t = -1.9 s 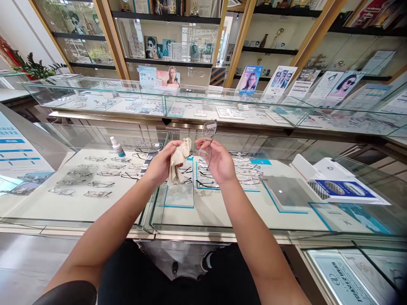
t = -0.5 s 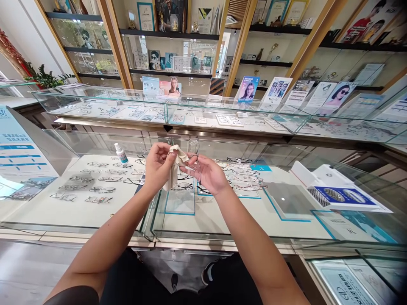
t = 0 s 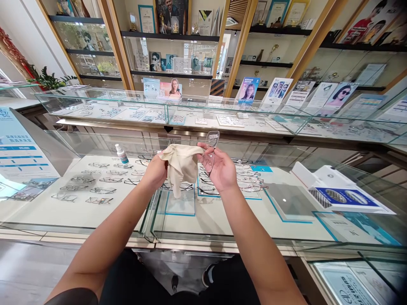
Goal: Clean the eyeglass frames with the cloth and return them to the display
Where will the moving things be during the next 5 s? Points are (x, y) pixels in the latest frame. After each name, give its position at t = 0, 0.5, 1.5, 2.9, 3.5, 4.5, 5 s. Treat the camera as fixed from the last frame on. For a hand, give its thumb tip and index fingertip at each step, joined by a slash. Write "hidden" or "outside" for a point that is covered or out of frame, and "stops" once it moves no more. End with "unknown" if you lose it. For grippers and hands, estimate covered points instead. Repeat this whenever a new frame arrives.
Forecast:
beige cleaning cloth: (181, 163) (187, 160) (177, 174) (176, 179) (174, 174) stops
thin dark-framed eyeglasses: (210, 152) (213, 148) (210, 149) (198, 157) stops
left hand: (177, 149)/(180, 152) (180, 151)/(181, 156) (176, 155)/(167, 164) (178, 161)/(172, 166) (176, 153)/(168, 157) stops
right hand: (213, 149)/(207, 154) (216, 149)/(210, 153) (211, 151)/(203, 156) (195, 155)/(187, 161) (192, 158)/(183, 160) stops

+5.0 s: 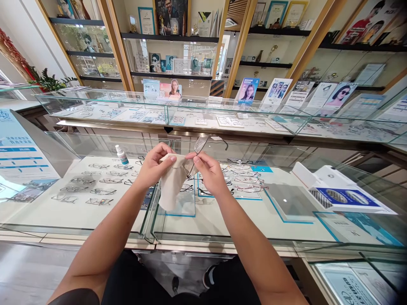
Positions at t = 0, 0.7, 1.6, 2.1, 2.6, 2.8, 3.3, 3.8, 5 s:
beige cleaning cloth: (172, 178) (186, 183) (187, 176) (185, 158) (199, 125) (194, 124) (192, 133) (185, 140) (187, 133)
thin dark-framed eyeglasses: (198, 154) (197, 153) (196, 153) (198, 133) (208, 97) (206, 100) (211, 104) (199, 112) (195, 118)
left hand: (177, 156)/(169, 159) (190, 166)/(184, 165) (195, 170)/(194, 171) (200, 141)/(197, 148) (217, 122)/(213, 117) (208, 111)/(205, 122) (190, 106)/(192, 125) (195, 108)/(187, 129) (199, 117)/(199, 109)
right hand: (194, 156)/(184, 159) (195, 156)/(186, 160) (193, 158)/(183, 159) (195, 137)/(183, 139) (207, 100)/(194, 105) (202, 105)/(188, 109) (210, 101)/(204, 106) (195, 116)/(189, 122) (193, 125)/(189, 133)

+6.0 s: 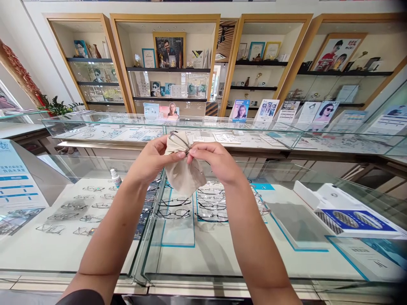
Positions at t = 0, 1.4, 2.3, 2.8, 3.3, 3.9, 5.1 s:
beige cleaning cloth: (182, 167) (185, 166) (186, 167) (189, 166) (183, 158) (175, 158) (165, 155)
thin dark-framed eyeglasses: (188, 149) (189, 148) (190, 148) (192, 146) (188, 141) (191, 142) (195, 145)
left hand: (189, 159)/(184, 150) (188, 163)/(186, 150) (192, 153)/(183, 150) (183, 140)/(184, 145) (185, 138)/(184, 135) (164, 128)/(171, 140) (196, 162)/(183, 126)
right hand: (188, 151)/(189, 164) (190, 148)/(192, 161) (192, 155)/(201, 166) (191, 150)/(199, 164) (182, 147)/(190, 162) (194, 142)/(194, 153) (199, 146)/(199, 163)

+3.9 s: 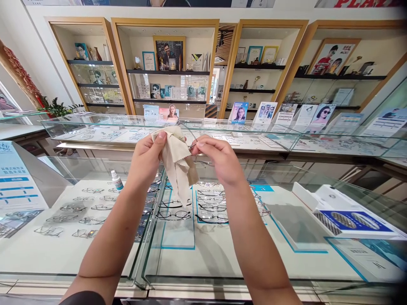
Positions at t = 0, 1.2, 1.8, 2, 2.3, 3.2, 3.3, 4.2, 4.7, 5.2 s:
beige cleaning cloth: (177, 160) (168, 157) (165, 156) (158, 154) (143, 153) (148, 152) (148, 152) (157, 159) (148, 151) (149, 150)
thin dark-framed eyeglasses: (193, 144) (197, 147) (199, 147) (197, 142) (180, 130) (185, 131) (185, 131) (188, 127) stops
left hand: (166, 130)/(172, 142) (197, 164)/(185, 129) (196, 161)/(179, 129) (189, 152)/(167, 122) (173, 137)/(147, 114) (173, 137)/(152, 117) (172, 137)/(154, 117) (168, 135)/(157, 116) stops
right hand: (196, 144)/(195, 155) (201, 148)/(201, 164) (213, 135)/(207, 151) (224, 134)/(214, 137) (207, 142)/(216, 122) (205, 139)/(211, 120) (206, 138)/(212, 118) (208, 136)/(216, 116) (207, 135)/(215, 114) (206, 135)/(215, 113)

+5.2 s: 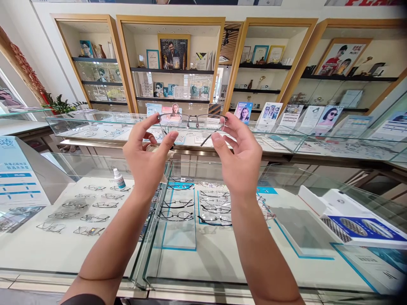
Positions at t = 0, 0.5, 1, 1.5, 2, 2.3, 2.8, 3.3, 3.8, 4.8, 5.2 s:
thin dark-framed eyeglasses: (193, 124) (194, 126) (192, 128) (192, 128) (191, 127) (190, 126) (190, 125) (189, 123) (185, 124) (183, 127) (187, 127)
left hand: (176, 131)/(162, 115) (181, 134)/(164, 119) (180, 135)/(164, 119) (178, 133)/(164, 118) (175, 132)/(163, 117) (174, 132)/(162, 116) (174, 131)/(162, 117) (175, 131)/(161, 112) (180, 132)/(157, 110) (180, 134)/(146, 112) (181, 134)/(149, 111)
right hand: (214, 134)/(223, 111) (209, 135)/(219, 115) (204, 136)/(214, 120) (206, 135)/(215, 119) (209, 136)/(217, 117) (208, 137)/(215, 118) (211, 135)/(218, 116) (211, 136)/(219, 114) (210, 138)/(216, 111) (206, 136)/(213, 114) (226, 130)/(218, 116)

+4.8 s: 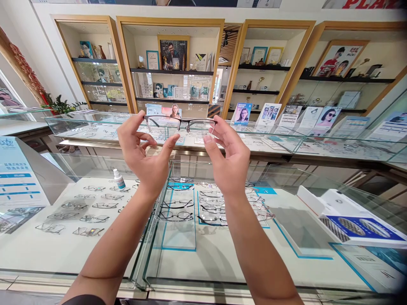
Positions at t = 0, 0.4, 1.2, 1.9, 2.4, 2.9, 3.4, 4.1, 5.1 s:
beige cleaning cloth: (153, 152) (155, 153) (159, 153) (162, 155) (163, 156) (169, 159) hidden hidden hidden
thin dark-framed eyeglasses: (182, 127) (186, 128) (188, 130) (193, 133) (193, 136) (194, 146) (193, 129) (190, 146) (186, 185)
left hand: (180, 134)/(146, 113) (181, 135)/(149, 111) (184, 138)/(156, 115) (188, 143)/(159, 120) (188, 145)/(160, 121) (197, 155)/(182, 118) (193, 146)/(191, 152) (189, 150)/(185, 154) (178, 194)/(179, 194)
right hand: (205, 137)/(212, 115) (225, 131)/(217, 117) (227, 129)/(220, 127) (227, 131)/(221, 129) (227, 134)/(221, 132) (199, 148)/(199, 151) (201, 141)/(199, 143) (209, 145)/(224, 164) (201, 150)/(233, 169)

